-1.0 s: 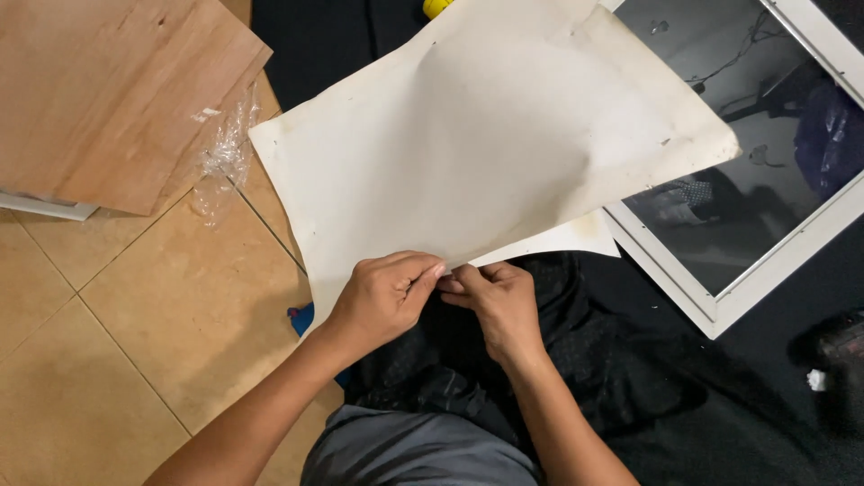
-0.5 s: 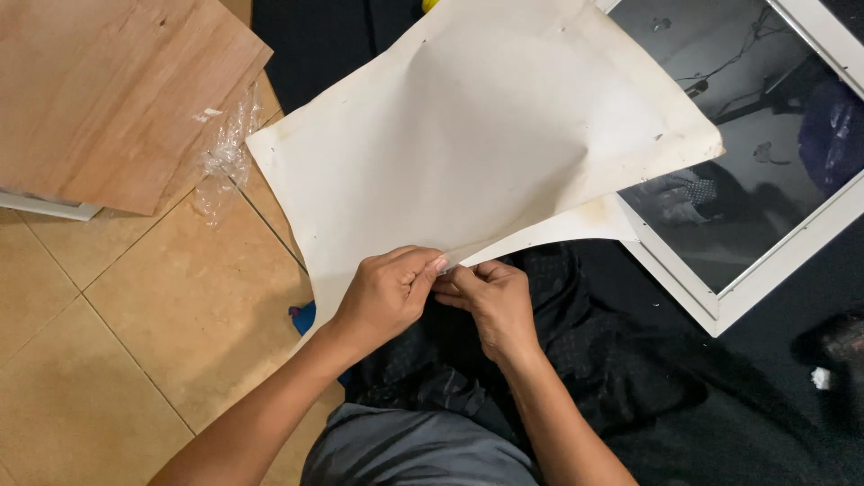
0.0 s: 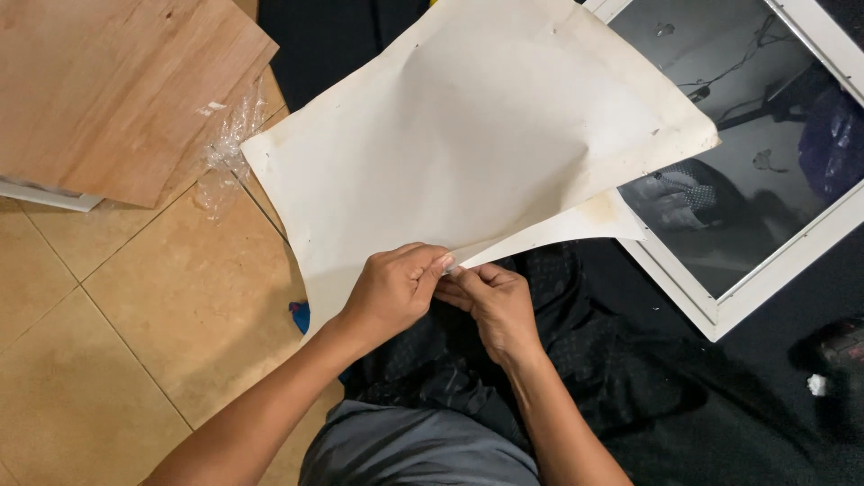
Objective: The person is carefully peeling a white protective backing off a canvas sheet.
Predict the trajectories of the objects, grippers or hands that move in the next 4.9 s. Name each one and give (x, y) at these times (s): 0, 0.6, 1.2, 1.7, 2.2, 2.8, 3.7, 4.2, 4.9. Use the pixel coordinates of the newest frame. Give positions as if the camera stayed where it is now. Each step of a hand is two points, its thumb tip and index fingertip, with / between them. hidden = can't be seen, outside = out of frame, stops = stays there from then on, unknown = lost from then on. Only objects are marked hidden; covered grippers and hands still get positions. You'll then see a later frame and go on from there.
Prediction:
white backing sheet: (459, 138) (455, 140) (451, 139) (429, 145) (449, 135) (448, 136) (445, 135) stops
yellow-stained canvas sheet: (578, 224) (573, 226) (577, 222) (536, 244) (573, 223) (603, 201) (613, 206) (602, 212) (596, 213)
left hand: (443, 255)/(454, 260) (449, 257)/(455, 268) (443, 258)/(453, 266) (416, 272)/(426, 261) (437, 255)/(446, 240) (427, 258)/(437, 259) (433, 259)/(433, 261) (432, 255)/(420, 276) (431, 251)/(425, 267)
right hand: (448, 270)/(445, 274) (449, 274)/(447, 280) (443, 277)/(445, 273) (433, 276)/(435, 256) (426, 268)/(436, 252) (434, 260)/(438, 257) (443, 266)/(441, 260) stops

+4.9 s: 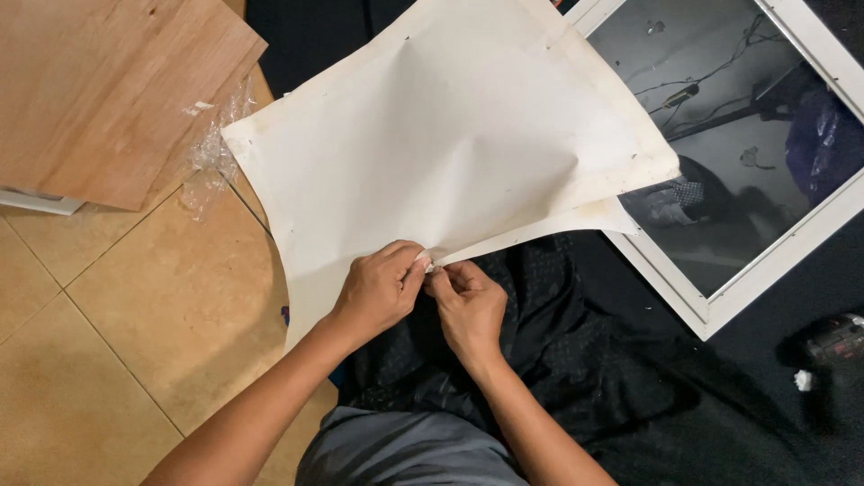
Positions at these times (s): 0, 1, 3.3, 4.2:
white backing sheet: (432, 139) (310, 55) (329, 168) (329, 168)
yellow-stained canvas sheet: (591, 217) (444, 176) (858, 428) (701, 385)
left hand: (426, 257)/(420, 272) (162, 162)/(181, 140) (560, 427)/(586, 332) (609, 241)/(617, 213)
right hand: (437, 268)/(435, 266) (467, 259)/(462, 283) outside outside

